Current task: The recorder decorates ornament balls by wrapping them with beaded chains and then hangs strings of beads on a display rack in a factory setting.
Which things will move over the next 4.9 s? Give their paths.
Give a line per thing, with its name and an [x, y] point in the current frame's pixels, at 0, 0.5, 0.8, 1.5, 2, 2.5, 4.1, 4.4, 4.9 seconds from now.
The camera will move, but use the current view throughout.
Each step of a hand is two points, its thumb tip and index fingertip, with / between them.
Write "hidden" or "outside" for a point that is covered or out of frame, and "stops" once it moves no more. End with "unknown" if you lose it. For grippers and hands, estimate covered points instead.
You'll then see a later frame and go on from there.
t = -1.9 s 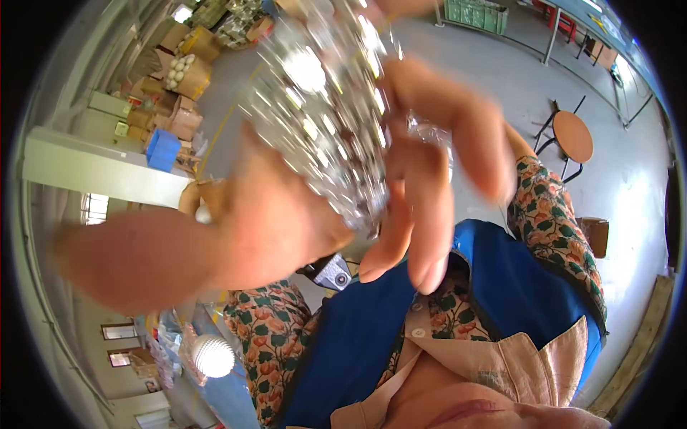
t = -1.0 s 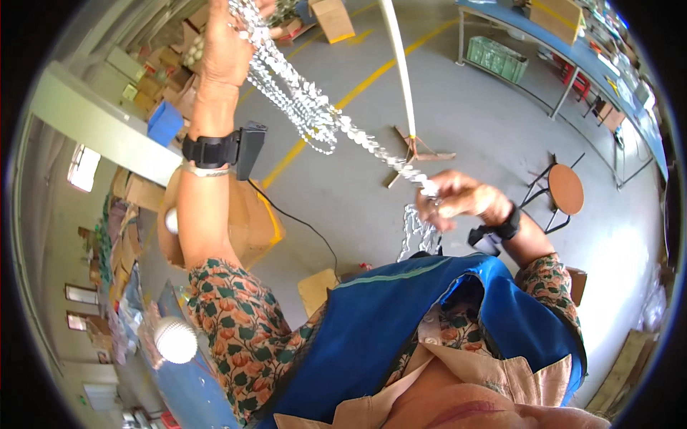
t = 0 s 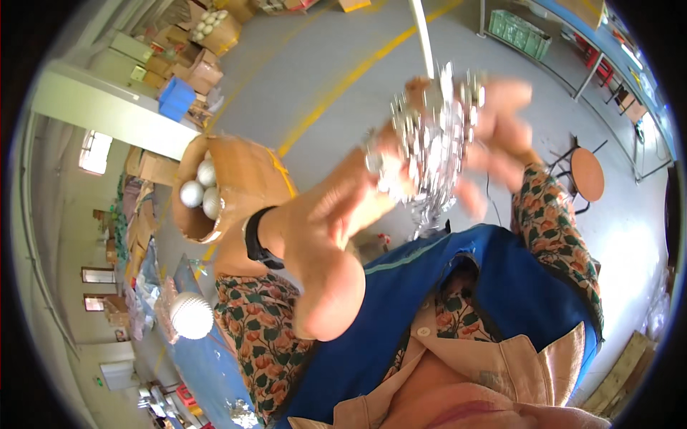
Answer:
silver beaded chain bundle: [432, 145] [314, 118] [298, 145] [327, 152] [336, 191] [311, 252] [376, 105] [280, 114] [322, 72]
left hand: [306, 180]/[445, 137] [196, 47]/[229, 15] [175, 85]/[201, 68] [289, 190]/[291, 205] [206, 225]/[239, 187] [136, 228]/[144, 207] [148, 198]/[158, 193] [204, 122]/[226, 110] [300, 74]/[304, 80]
right hand: [412, 104]/[410, 101] [406, 194]/[415, 224] [415, 214]/[415, 209] unknown

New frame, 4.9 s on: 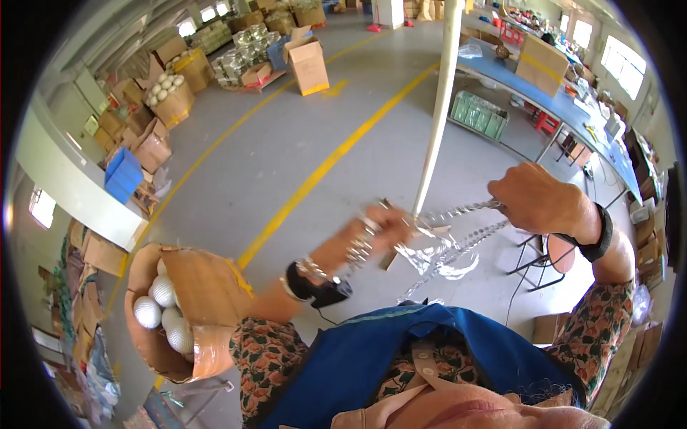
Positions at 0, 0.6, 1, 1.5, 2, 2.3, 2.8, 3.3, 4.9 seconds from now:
silver beaded chain bundle: [435, 236] [272, 143] [352, 123] [379, 131] [359, 201] [382, 174] [462, 221] [476, 275] [455, 154]
left hand: [411, 237]/[406, 242] outside outside outside [239, 137]/[242, 143] [247, 222]/[241, 221] [271, 230]/[261, 232] [264, 206]/[257, 204] [446, 0]/[489, 7]
right hand: [496, 210]/[499, 200] [598, 27]/[586, 26] [560, 23]/[562, 34] [574, 68]/[574, 80] unknown

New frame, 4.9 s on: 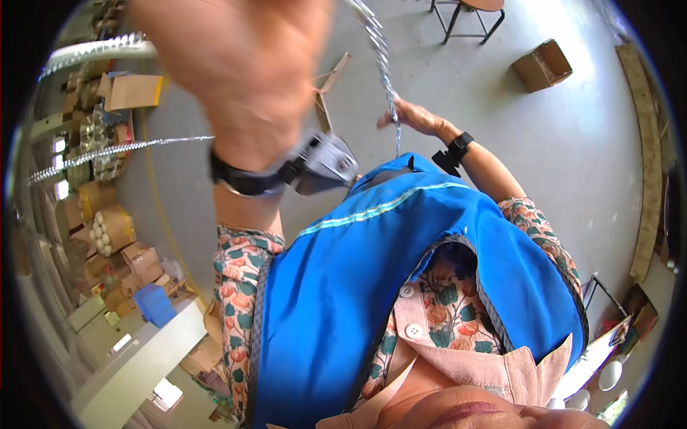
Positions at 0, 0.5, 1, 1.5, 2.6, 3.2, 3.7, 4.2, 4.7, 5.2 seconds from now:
silver beaded chain bundle: [378, 48] [356, 47] [295, 56] [273, 84] [248, 19] [226, 71] [210, 59] [219, 21] [213, 40] [216, 51]
small clear plastic tie strip: hidden hidden hidden hidden [374, 128] [399, 120] [397, 110] [411, 100] [426, 99] [430, 92]
right hand: [396, 97]/[382, 122] [468, 162]/[474, 166] [519, 161]/[512, 165] [482, 149]/[477, 152] [459, 61]/[454, 62] [408, 104]/[404, 99] [411, 104]/[406, 104] [417, 118]/[410, 110] [452, 72]/[445, 85] [468, 53]/[458, 66]

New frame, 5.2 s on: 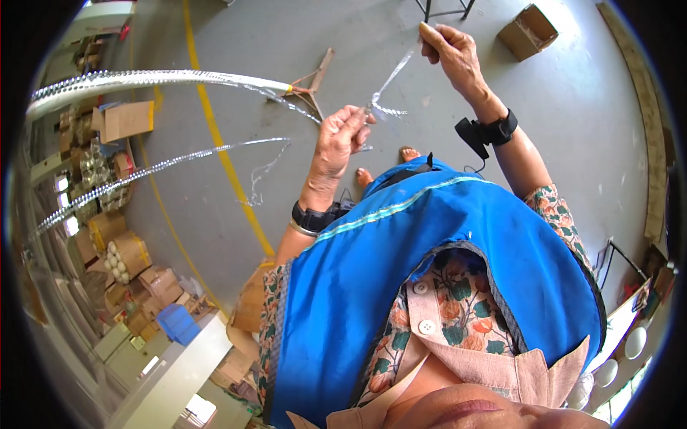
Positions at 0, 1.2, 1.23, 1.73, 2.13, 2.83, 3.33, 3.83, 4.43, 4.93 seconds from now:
silver beaded chain bundle: [193, 76] [189, 69] [189, 69] [190, 92] [185, 75] [200, 90] [200, 90] [200, 90] [257, 76] [238, 106]
small clear plastic tie strip: [393, 77] [369, 102] [371, 103] [419, 63] [539, 57] [502, 139] [504, 218] [448, 268] [428, 247] [486, 171]
left hand: [367, 113]/[372, 119] [359, 118]/[360, 111] [361, 119]/[363, 112] [371, 122]/[370, 121] [385, 130]/[385, 128] [331, 181]/[326, 183] [304, 153]/[303, 157] [312, 107]/[309, 110] [338, 101]/[338, 103] [322, 120]/[320, 121]
right hand: [424, 30]/[419, 46] [396, 75]/[391, 82] [388, 86]/[386, 91] [461, 21]/[456, 29] [543, 51]/[538, 50] [511, 137]/[509, 138] [511, 217]/[511, 217] [452, 271]/[455, 267] [433, 252]/[437, 246] [496, 174]/[497, 167]

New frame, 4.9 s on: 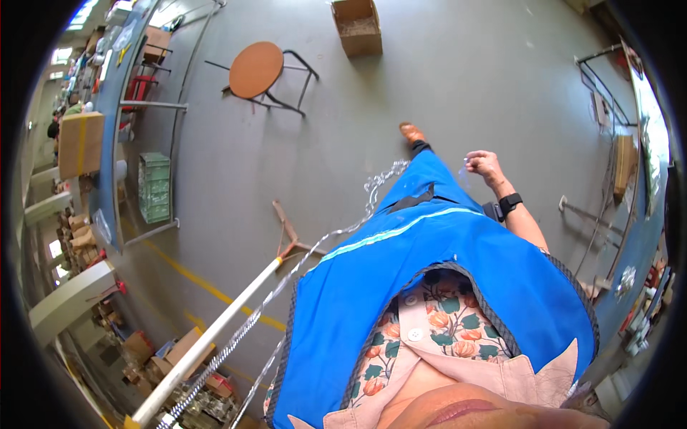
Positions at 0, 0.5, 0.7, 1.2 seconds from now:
silver beaded chain bundle: [263, 306] [279, 315] [292, 313] [311, 290]
small clear plastic tie strip: [465, 168] [451, 80] [413, 57] [396, 36]
left hand: [330, 258]/[328, 260] [361, 196]/[361, 194] [340, 209]/[342, 209] [371, 219]/[372, 217]
right hand: [472, 162]/[467, 157] [451, 72]/[445, 70] [418, 53]/[414, 51] [400, 25]/[398, 21]

